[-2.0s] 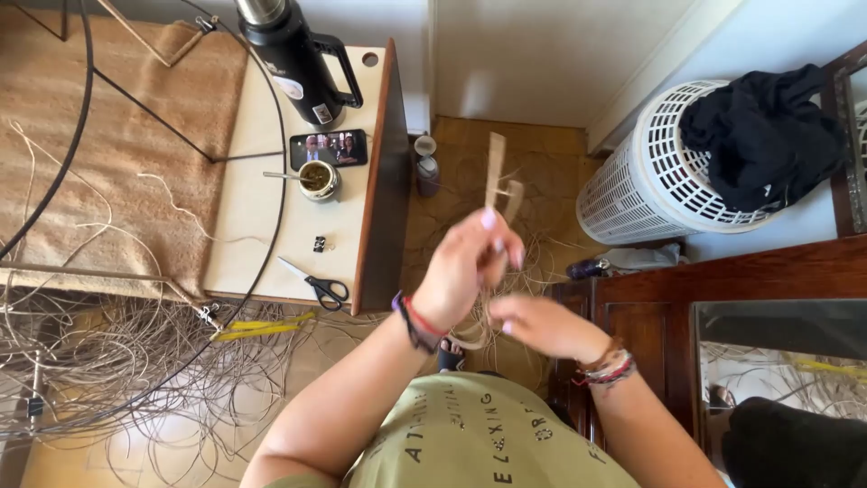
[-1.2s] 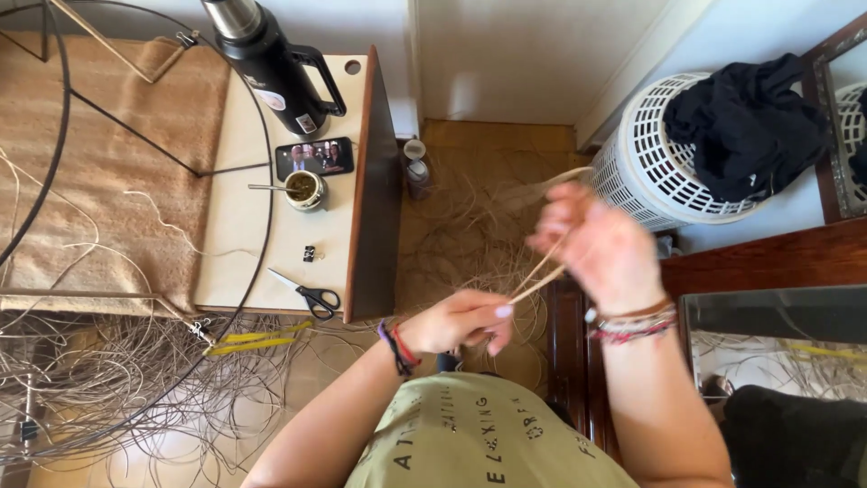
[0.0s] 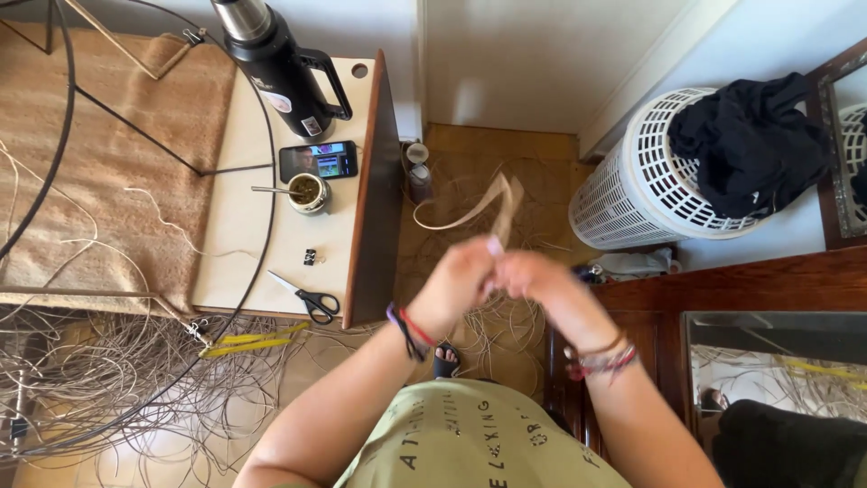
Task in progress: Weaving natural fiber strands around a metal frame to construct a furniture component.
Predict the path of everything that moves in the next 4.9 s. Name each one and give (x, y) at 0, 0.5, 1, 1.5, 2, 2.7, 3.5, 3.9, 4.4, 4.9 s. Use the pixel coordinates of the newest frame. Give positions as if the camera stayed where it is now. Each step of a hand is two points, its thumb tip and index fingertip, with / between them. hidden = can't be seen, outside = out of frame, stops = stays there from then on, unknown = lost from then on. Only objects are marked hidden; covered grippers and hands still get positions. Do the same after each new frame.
long tan fiber strand: (501, 230) (491, 256) (553, 291) (527, 270) (483, 286) (488, 282) (500, 264) (499, 274) (508, 296) (454, 296)
left hand: (492, 247)/(496, 273) (459, 212)/(467, 238) (490, 280)/(484, 310) (497, 286)/(490, 312) (478, 224)/(479, 250) (465, 216)/(475, 239) (488, 251)/(516, 229) (490, 249)/(517, 249) (491, 300)/(493, 288) (358, 351)/(317, 284)
right hand: (499, 290)/(481, 291) (515, 288)/(505, 297) (584, 206)/(566, 221) (582, 221)/(534, 208) (485, 340)/(482, 334) (504, 304)/(505, 318) (521, 281)/(502, 288) (512, 292)/(502, 292) (518, 291)/(512, 298) (506, 283)/(504, 285)

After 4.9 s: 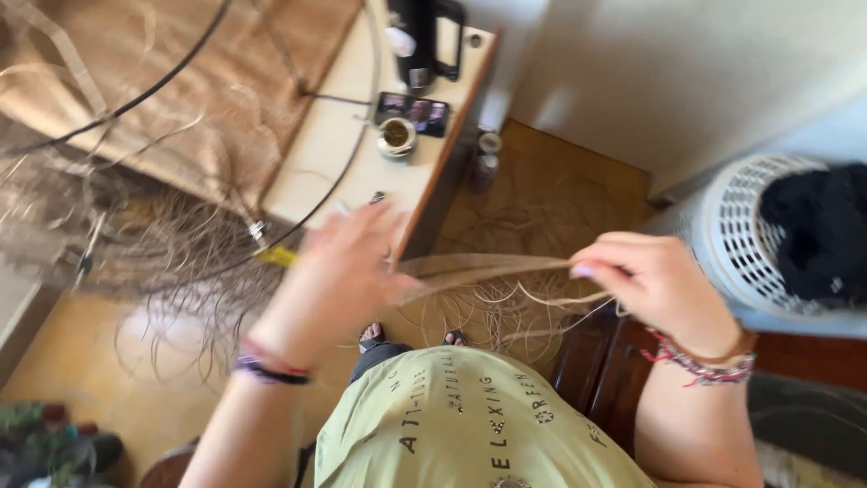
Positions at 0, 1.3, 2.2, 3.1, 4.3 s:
long tan fiber strand: (522, 267) (264, 293) (186, 337) (172, 296) (205, 333)
left hand: (420, 287)/(405, 213) (144, 353)/(135, 349) (184, 350)/(177, 320) (24, 314)/(35, 309) (109, 351)/(153, 330)
right hand: (578, 270)/(573, 272) (341, 307)/(346, 305) (185, 328)/(193, 343) (272, 301)/(275, 309) (248, 329)/(258, 319)

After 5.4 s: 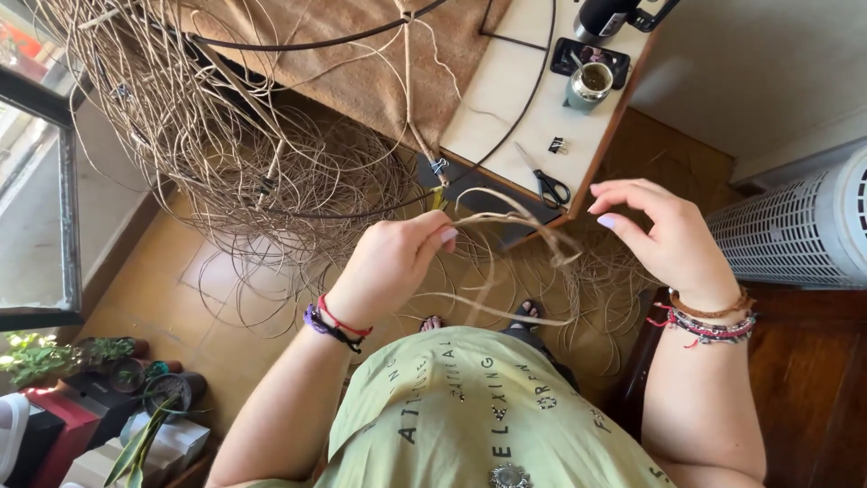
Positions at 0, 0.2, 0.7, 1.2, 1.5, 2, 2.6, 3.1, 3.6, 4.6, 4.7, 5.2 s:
long tan fiber strand: (515, 221) (515, 223) (510, 207) (509, 211) (505, 206) (516, 193) (511, 206) (528, 226) (530, 227) (485, 221) (486, 213) (500, 202)
left hand: (447, 230)/(446, 250) (458, 233)/(455, 253) (417, 223)/(416, 236) (407, 228)/(409, 246) (445, 229)/(447, 252) (395, 211)/(399, 238) (442, 227)/(441, 242) (440, 224)/(447, 238) (459, 232)/(464, 247) (375, 175)/(395, 201) (369, 175)/(391, 200) (445, 212)/(458, 237)
right hand: (605, 218)/(595, 215) (573, 238)/(565, 209) (567, 230)/(567, 207) (579, 220)/(576, 204) (525, 255)/(528, 217) (648, 191)/(629, 193) (569, 221)/(559, 218) (568, 229)/(551, 234) (547, 233)/(561, 183) (527, 266)/(525, 263) (547, 284)/(547, 288) (517, 219)/(530, 153)

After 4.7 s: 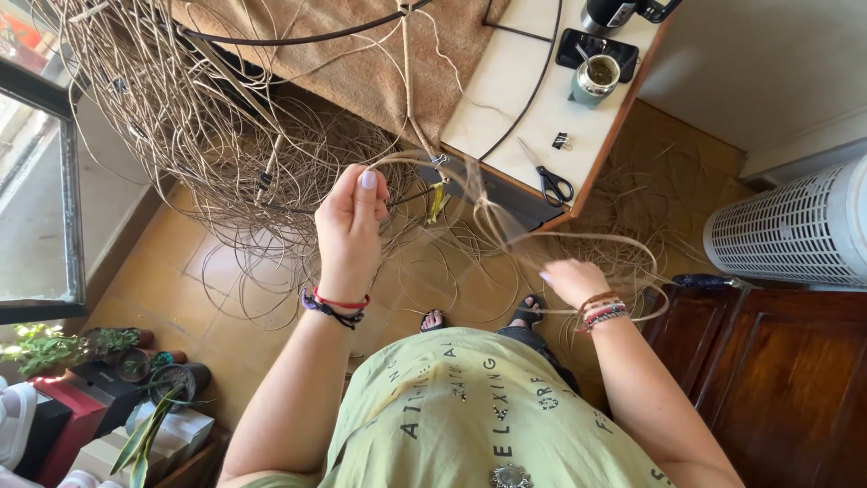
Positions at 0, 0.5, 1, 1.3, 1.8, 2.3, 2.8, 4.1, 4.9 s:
long tan fiber strand: (485, 210) (498, 201) (521, 230) (518, 198) (506, 223) (487, 203) (434, 182) (424, 151) outside
left hand: (363, 173)/(385, 198) (440, 212)/(453, 237) (437, 217)/(447, 242) (422, 206)/(437, 231) (417, 222)/(421, 242) (398, 216)/(409, 235) (353, 188)/(373, 212) (336, 154)/(354, 148) outside
right hand: (548, 281)/(548, 285) (515, 218)/(530, 150) (554, 226)/(539, 204) (522, 243)/(516, 237) (521, 257)/(539, 205) (516, 232)/(477, 229) (513, 284)/(504, 250) (498, 153)/(500, 158) outside

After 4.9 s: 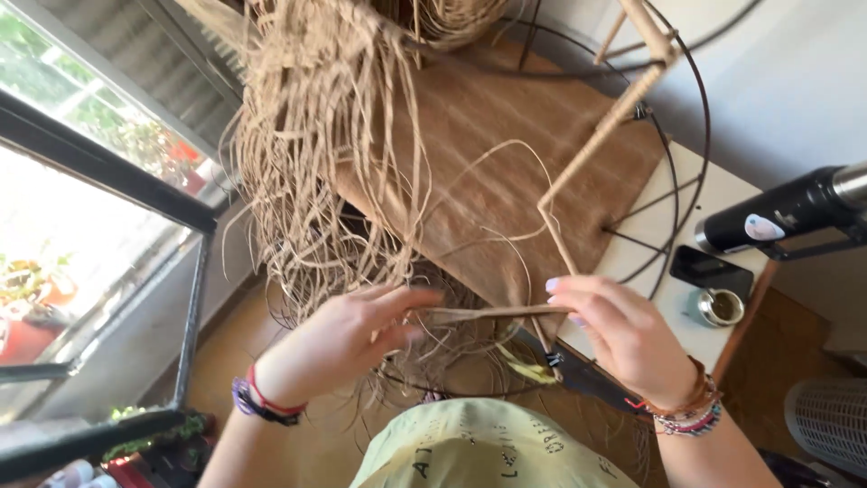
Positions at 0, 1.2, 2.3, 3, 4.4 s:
long tan fiber strand: (494, 313) (555, 199) (549, 182) (540, 198) (523, 183)
left hand: (420, 331)/(439, 298) (572, 259)/(558, 257) (556, 245)/(525, 240) (487, 211)/(478, 172) (513, 194)/(502, 167)
right hand: (575, 313)/(553, 297) (576, 203)/(546, 189) (560, 208)/(550, 208) (555, 212)/(547, 206) (542, 195)/(532, 192)

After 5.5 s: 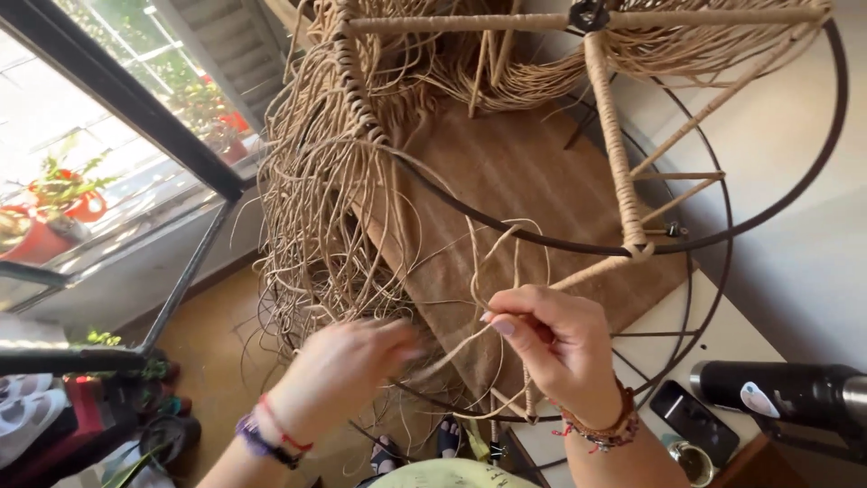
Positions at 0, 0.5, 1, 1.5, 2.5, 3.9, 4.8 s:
long tan fiber strand: (485, 319) (477, 323) (475, 322) (474, 315) (472, 293) (438, 288) (445, 223)
left hand: (415, 353)/(409, 348) (411, 353)/(395, 354) (396, 348)/(382, 347) (397, 340)/(409, 330) (453, 328)/(438, 311) (421, 335)/(427, 280) (378, 149)/(402, 157)
right hand: (495, 318)/(490, 316) (493, 319)/(485, 318) (494, 312)/(482, 310) (492, 310)/(484, 308) (484, 312)/(475, 313) (452, 305)/(451, 292) (483, 307)/(474, 296)

